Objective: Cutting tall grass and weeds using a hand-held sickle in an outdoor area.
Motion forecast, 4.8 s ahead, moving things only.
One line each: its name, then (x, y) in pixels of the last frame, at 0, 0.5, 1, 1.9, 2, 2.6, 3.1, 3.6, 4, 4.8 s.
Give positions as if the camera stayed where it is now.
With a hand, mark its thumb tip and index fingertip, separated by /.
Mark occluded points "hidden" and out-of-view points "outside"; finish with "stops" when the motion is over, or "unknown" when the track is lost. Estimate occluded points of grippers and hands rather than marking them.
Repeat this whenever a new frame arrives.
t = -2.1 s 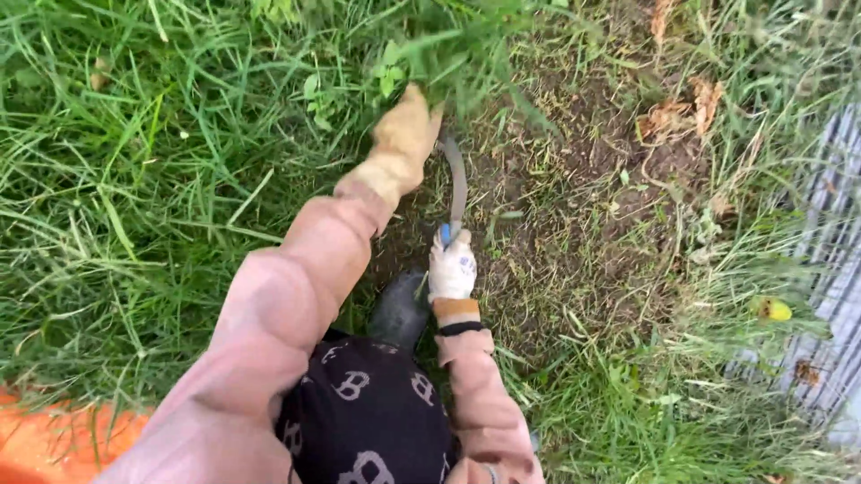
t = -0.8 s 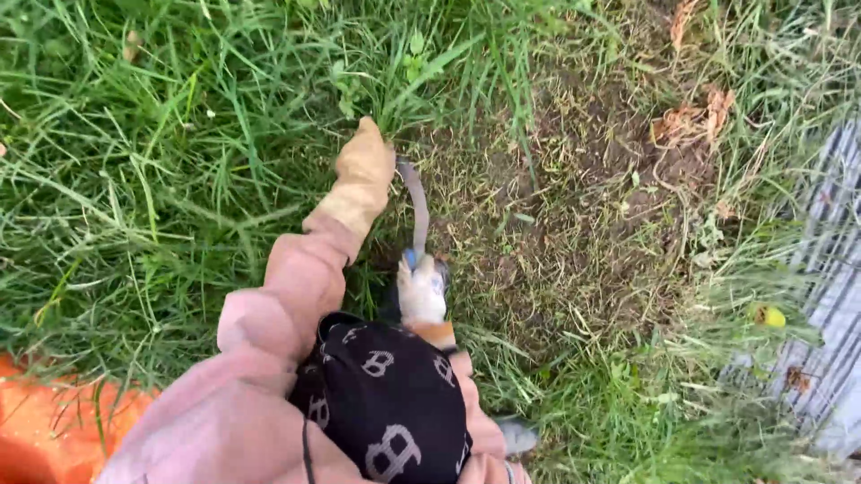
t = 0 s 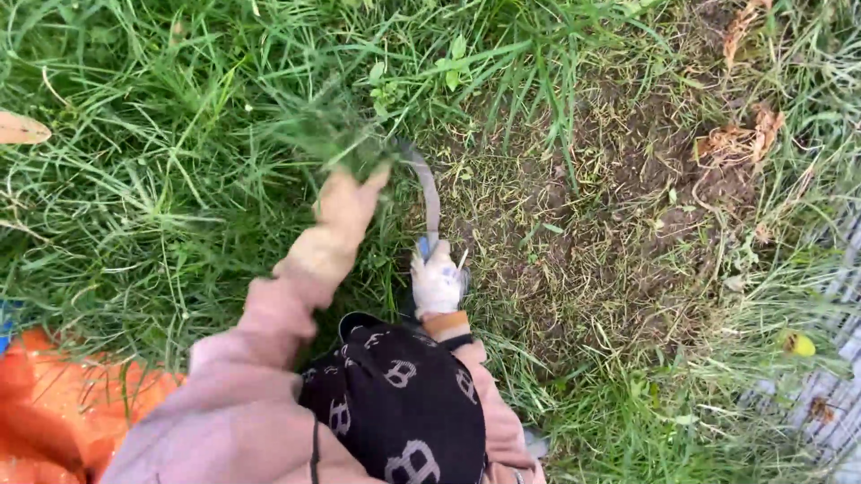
curved sickle with blue handle: (432, 215) (477, 272) (433, 200) (519, 209) (498, 198) (471, 248) (481, 182) (524, 196) (497, 168) (554, 176)
bunch of green grass and weeds: (336, 141) (223, 103) (330, 123) (387, 168) (414, 142) (428, 46) (342, 147) (418, 142) (441, 100) (430, 99)
left hand: (382, 176)/(349, 190) (267, 131)/(251, 111) (369, 156)/(352, 176) (422, 197)/(394, 208) (437, 174)/(407, 181) (415, 133)/(410, 105) (380, 168)/(366, 208) (460, 175)/(433, 206) (481, 113)/(457, 144) (467, 119)/(443, 142)
right hand: (413, 252)/(427, 261) (467, 318)/(476, 329) (412, 245)/(424, 247) (480, 254)/(492, 262) (467, 236)/(483, 245) (460, 282)/(477, 267) (447, 229)/(461, 216) (488, 233)/(495, 245) (475, 202)/(479, 210) (509, 211)/(509, 221)

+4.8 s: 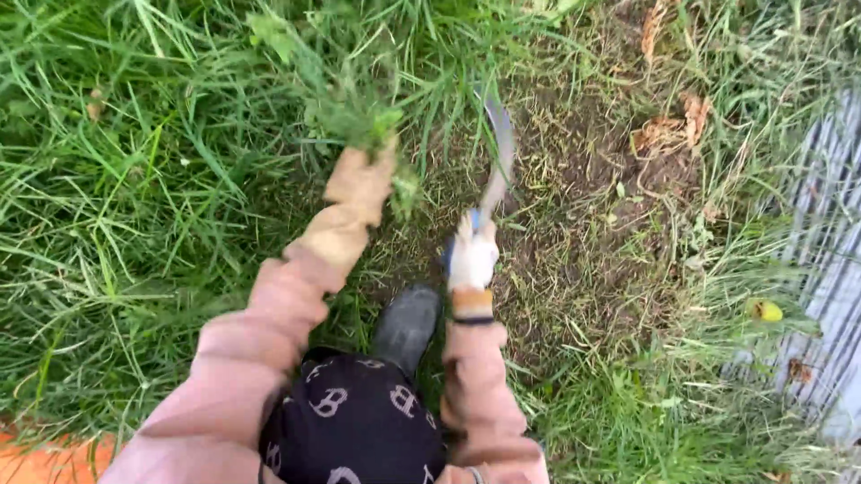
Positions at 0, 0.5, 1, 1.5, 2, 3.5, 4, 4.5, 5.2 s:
curved sickle with blue handle: (499, 181) (465, 176) (459, 178) (480, 244) (468, 152) (829, 287) outside (741, 311) (532, 157)
bunch of green grass and weeds: (363, 124) (400, 92) (442, 57) (375, 41) (357, 96) (591, 272) hidden hidden hidden
left hand: (401, 138)/(385, 163) (414, 113)/(396, 121) (420, 78)/(392, 74) (383, 91)/(390, 73) (389, 98)/(357, 132) (582, 300)/(575, 304) (510, 184)/(506, 118) (477, 243)/(473, 249) (458, 270)/(471, 210)
right hand: (461, 221)/(464, 230) (439, 227)/(443, 225) (429, 211)/(437, 214) (456, 296)/(461, 302) (439, 197)/(444, 198) (731, 342)/(725, 359) outside (700, 367)/(686, 384) (527, 210)/(528, 222)

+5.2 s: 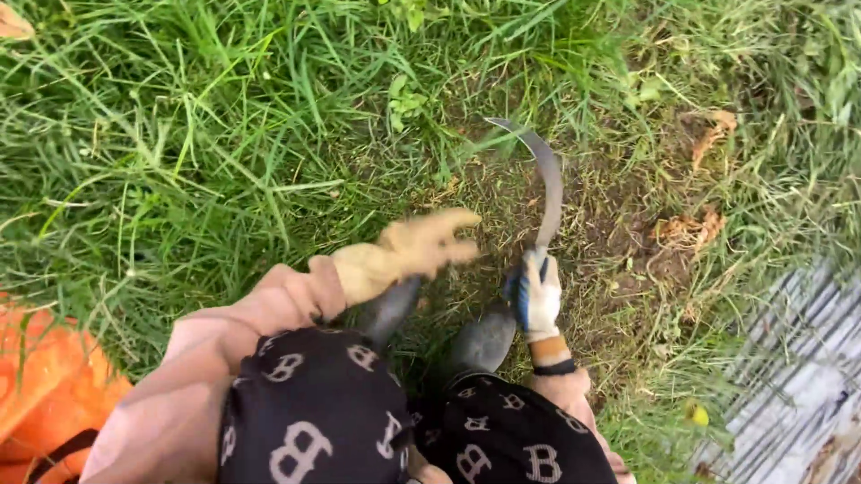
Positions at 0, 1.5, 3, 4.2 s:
curved sickle with blue handle: (552, 212) (494, 197) (491, 173) (469, 234)
bunch of green grass and weeds: hidden (427, 88) (423, 75) (394, 173)
left hand: (459, 283)/(490, 236) (425, 123)/(478, 101) (421, 84)/(423, 92) (379, 125)/(375, 130)
right hand: (530, 255)/(526, 266) (476, 244)/(484, 230) (467, 208)/(481, 213) (462, 258)/(471, 264)

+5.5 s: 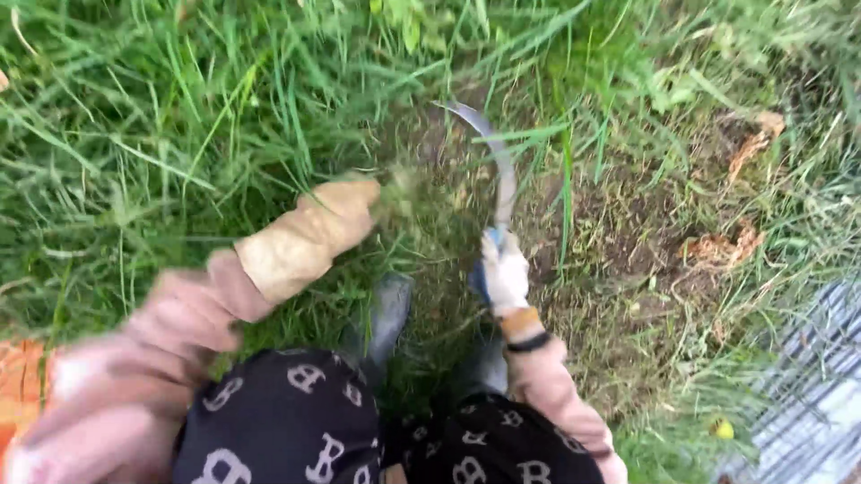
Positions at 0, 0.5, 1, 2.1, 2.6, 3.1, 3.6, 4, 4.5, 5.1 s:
curved sickle with blue handle: (506, 192) (441, 161) (541, 200) (469, 237) (530, 189) (477, 172) (473, 224) (511, 178) (439, 151) (492, 208)
bunch of green grass and weeds: (383, 188) (406, 82) (381, 162) (398, 21) (447, 273) (395, 117) (389, 133) (408, 140) (350, 103) (330, 250)
left hand: (352, 177)/(344, 187) (428, 94)/(392, 80) (379, 164)/(366, 150) (402, 20)/(416, 55) (428, 291)/(433, 279) (357, 140)/(368, 119) (366, 156)/(383, 141) (373, 118)/(405, 124) (326, 85)/(325, 110) (310, 240)/(318, 269)
right hand: (482, 234)/(491, 234) (434, 200)/(444, 197) (513, 246)/(520, 259) (460, 272)/(471, 276) (503, 241)/(517, 243) (465, 220)/(465, 221) (467, 258)/(482, 258) (492, 225)/(499, 226) (434, 187)/(439, 200) (479, 253)/(495, 259)

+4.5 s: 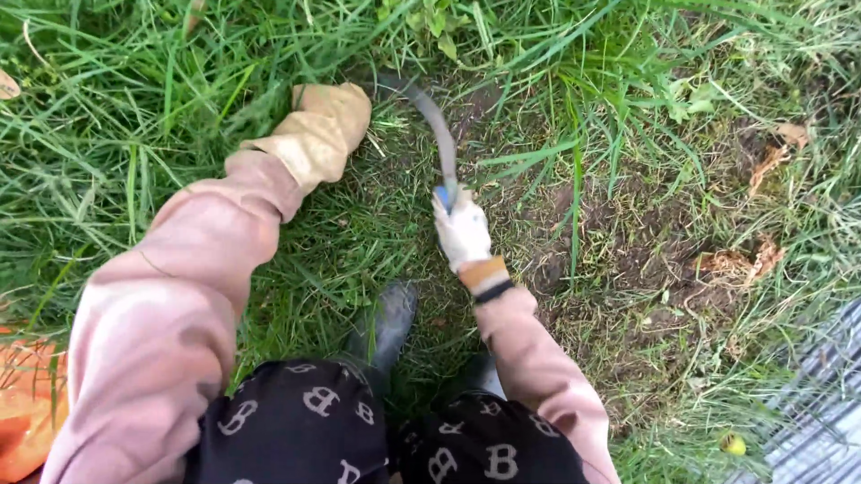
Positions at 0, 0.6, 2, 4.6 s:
curved sickle with blue handle: (447, 157) (500, 217) (497, 277) (650, 251)
bunch of green grass and weeds: (357, 108) (333, 259) (296, 229) (368, 111)
left hand: (332, 89)/(331, 115) (313, 249)/(321, 278) (272, 231)/(284, 222) (389, 136)/(370, 166)
right hand: (441, 194)/(446, 207) (486, 263)/(501, 269) (498, 327)/(513, 309) (619, 292)/(613, 305)

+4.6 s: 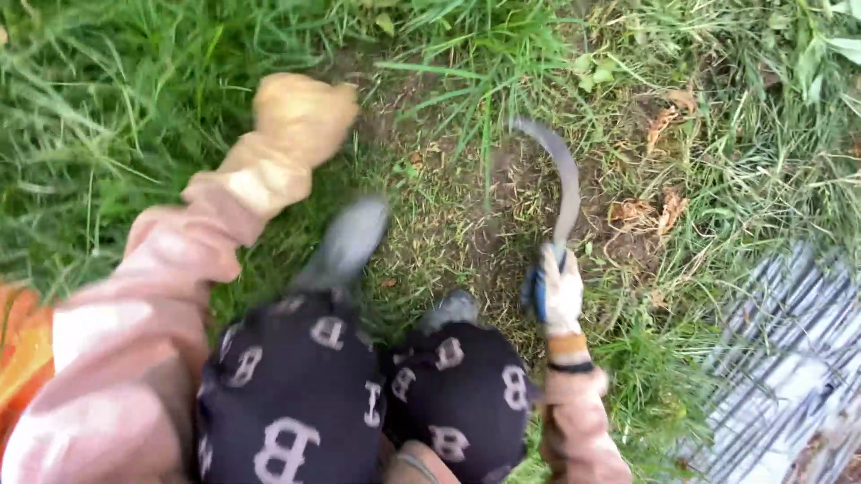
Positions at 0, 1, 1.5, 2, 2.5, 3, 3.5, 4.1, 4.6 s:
curved sickle with blue handle: (569, 204) (566, 223) (537, 137) (527, 213) (566, 146) (474, 127) (463, 128) (506, 183) (468, 114)
bunch of green grass and weeds: (316, 78) (476, 11) (506, 38) outside (338, 105) (456, 29) outside outside (400, 16)
left hand: (336, 103)/(318, 127) (498, 36)/(471, 50) (503, 47)/(477, 63) outside (394, 100)/(368, 138) (447, 73)/(436, 80) (473, 23)/(455, 16) outside (435, 39)/(405, 65)
right hand: (545, 243)/(542, 258) (516, 260)/(516, 268) (492, 174)/(504, 181) (496, 242)/(490, 258) (521, 190)/(532, 191) (436, 154)/(452, 156) (425, 153)/(442, 162) (459, 214)/(466, 216) (436, 135)/(450, 147)

